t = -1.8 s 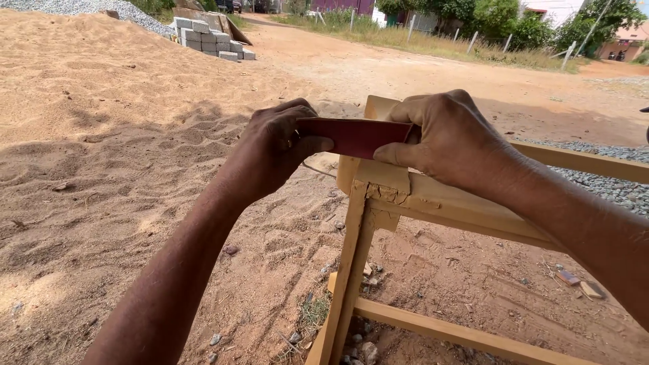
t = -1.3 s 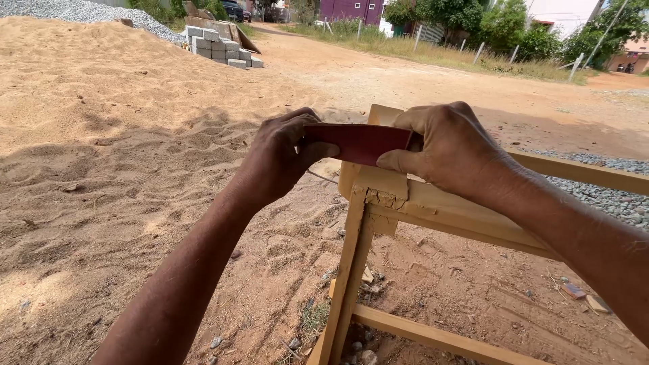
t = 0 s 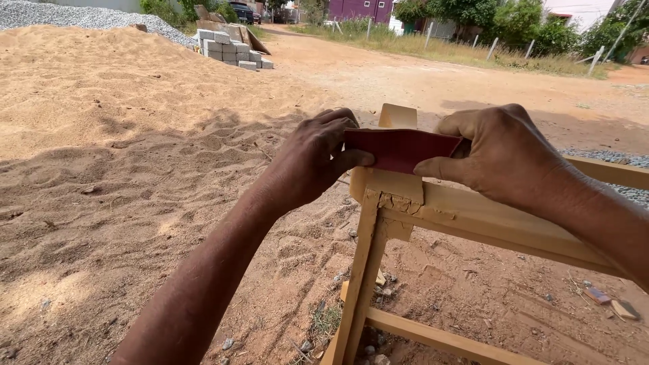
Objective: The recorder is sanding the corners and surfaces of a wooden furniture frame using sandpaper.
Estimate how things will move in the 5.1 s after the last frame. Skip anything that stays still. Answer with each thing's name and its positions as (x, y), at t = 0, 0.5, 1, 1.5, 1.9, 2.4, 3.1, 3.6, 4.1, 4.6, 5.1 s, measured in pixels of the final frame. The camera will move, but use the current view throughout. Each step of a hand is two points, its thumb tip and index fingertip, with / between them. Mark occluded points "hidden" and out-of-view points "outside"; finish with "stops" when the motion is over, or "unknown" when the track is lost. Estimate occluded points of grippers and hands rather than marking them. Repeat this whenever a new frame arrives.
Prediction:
dark red sandpaper sheet: (402, 149) (397, 146) (385, 143) (368, 145) (383, 145) (411, 149) (417, 149) (385, 148) (362, 151) (404, 150) (408, 153)
left hand: (372, 156)/(362, 149) (368, 152)/(362, 146) (366, 218)/(347, 204) (396, 224)/(381, 229) (395, 222)/(382, 228) (401, 226)/(386, 225) (402, 229)/(390, 229) (400, 226)/(387, 229) stops
right hand: (419, 171)/(437, 147) (416, 170)/(432, 151) (405, 168)/(423, 147) (397, 163)/(410, 150) (404, 167)/(421, 158) (418, 172)/(441, 161) (418, 177)/(428, 147) (403, 175)/(416, 160) (391, 170)/(409, 161) (409, 174)/(421, 163) (418, 175)/(439, 170)

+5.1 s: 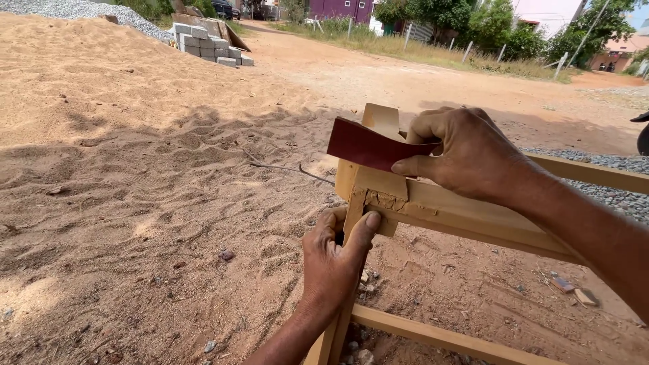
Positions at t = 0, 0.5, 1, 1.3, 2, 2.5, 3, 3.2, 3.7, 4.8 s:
dark red sandpaper sheet: (382, 150) (340, 150) (348, 149) (330, 150) (369, 148) (332, 154) (349, 153) (376, 146) (478, 146) (549, 185)
left hand: (374, 220)/(360, 223) (375, 219)/(362, 225) (372, 222)/(361, 225) (374, 222)/(363, 225) (373, 221)/(362, 222) (374, 220)/(362, 223) (375, 222)/(364, 223) (378, 222)/(363, 219) (369, 220)/(354, 219) (361, 202)/(358, 136)
right hand: (392, 171)/(412, 166) (374, 167)/(390, 161) (370, 166)/(385, 158) (364, 165)/(379, 159) (388, 168)/(409, 163) (364, 162)/(382, 155) (372, 164)/(392, 156) (393, 168)/(409, 162) (493, 176)/(518, 165) (554, 206)/(560, 196)

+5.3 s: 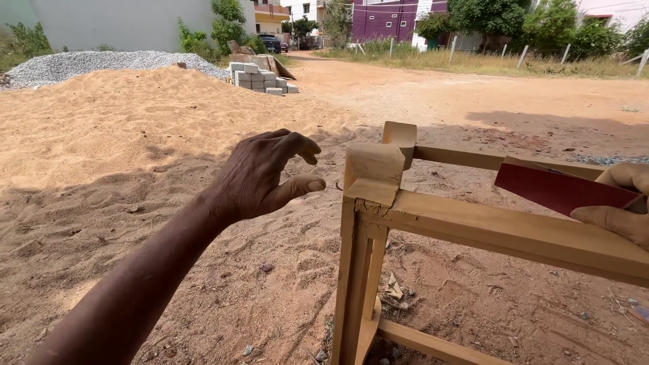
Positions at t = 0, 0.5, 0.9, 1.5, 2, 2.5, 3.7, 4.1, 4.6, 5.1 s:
dark red sandpaper sheet: (565, 192) (578, 178) (573, 190) (535, 214) (445, 138) (417, 142) (376, 152) (378, 154) (361, 149) (396, 159)
left hand: (321, 190)/(316, 158) (344, 216)/(325, 184) (364, 240)/(370, 180) (373, 206)/(371, 172) (393, 133)/(377, 126) (375, 160)/(354, 156) (350, 220)/(353, 227) stops
right hand: (579, 210)/(587, 200) (579, 206)/(588, 189) (582, 204)/(580, 191) (551, 210)/(545, 185) (458, 161)/(459, 144) (411, 163)/(412, 153) (358, 174)/(375, 153) (363, 173)/(381, 155) (352, 171)/(368, 148) (373, 178)/(392, 160)

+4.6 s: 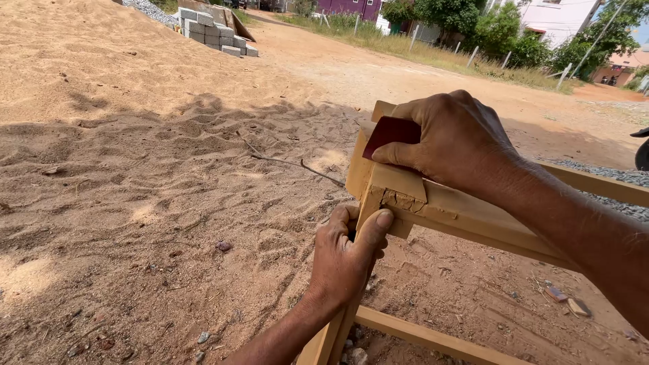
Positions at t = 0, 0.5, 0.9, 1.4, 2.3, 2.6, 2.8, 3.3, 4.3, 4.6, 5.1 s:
dark red sandpaper sheet: (396, 136) (436, 151) (434, 150) (402, 143) (434, 148) (411, 141) (441, 147) (387, 134) (422, 147) (425, 139) (431, 147)
right hand: (385, 159)/(401, 135) (409, 170)/(428, 151) (408, 171)/(428, 153) (396, 169)/(412, 144) (412, 170)/(428, 151) (401, 165)/(416, 143) (419, 172)/(438, 154) (379, 156)/(395, 134) (395, 164)/(412, 148) (393, 150)/(406, 125) (397, 161)/(409, 137)

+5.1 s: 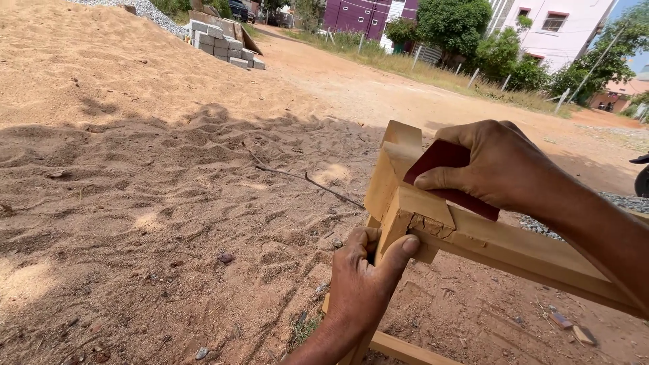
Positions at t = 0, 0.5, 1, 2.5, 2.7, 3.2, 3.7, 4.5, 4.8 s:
dark red sandpaper sheet: (449, 170) (427, 164) (406, 159) (591, 227) (594, 225) (591, 227) (606, 221) (437, 172) (443, 168)
left hand: (411, 240)/(389, 248) (410, 240)/(390, 248) (407, 241)/(388, 248) (402, 195)/(377, 154) (451, 262)/(439, 197) (455, 245)/(436, 182) (370, 200)/(331, 189) (413, 250)/(389, 243) (412, 249)/(386, 240)
right hand: (415, 182)/(427, 159) (407, 184)/(420, 168) (393, 180)/(405, 165) (570, 239)/(572, 233) (573, 239)/(574, 233) (570, 241)/(574, 235) (585, 233)/(587, 224) (424, 191)/(428, 173) (426, 192)/(435, 181)

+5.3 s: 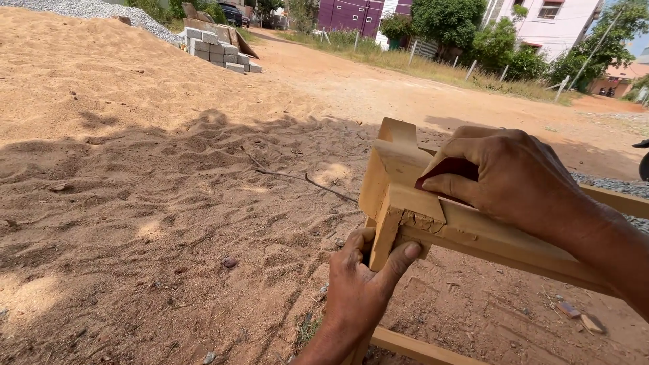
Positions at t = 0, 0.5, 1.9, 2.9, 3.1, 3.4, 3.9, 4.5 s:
dark red sandpaper sheet: (451, 170) (436, 169) (429, 164) (452, 174) (448, 175) (435, 171) (457, 178) (426, 169)
right hand: (418, 189)/(431, 177) (418, 187)/(427, 178) (414, 183)/(426, 177) (427, 190)/(439, 182) (428, 192)/(439, 183) (420, 189)/(433, 181) (429, 192)/(442, 185) (412, 187)/(427, 176)

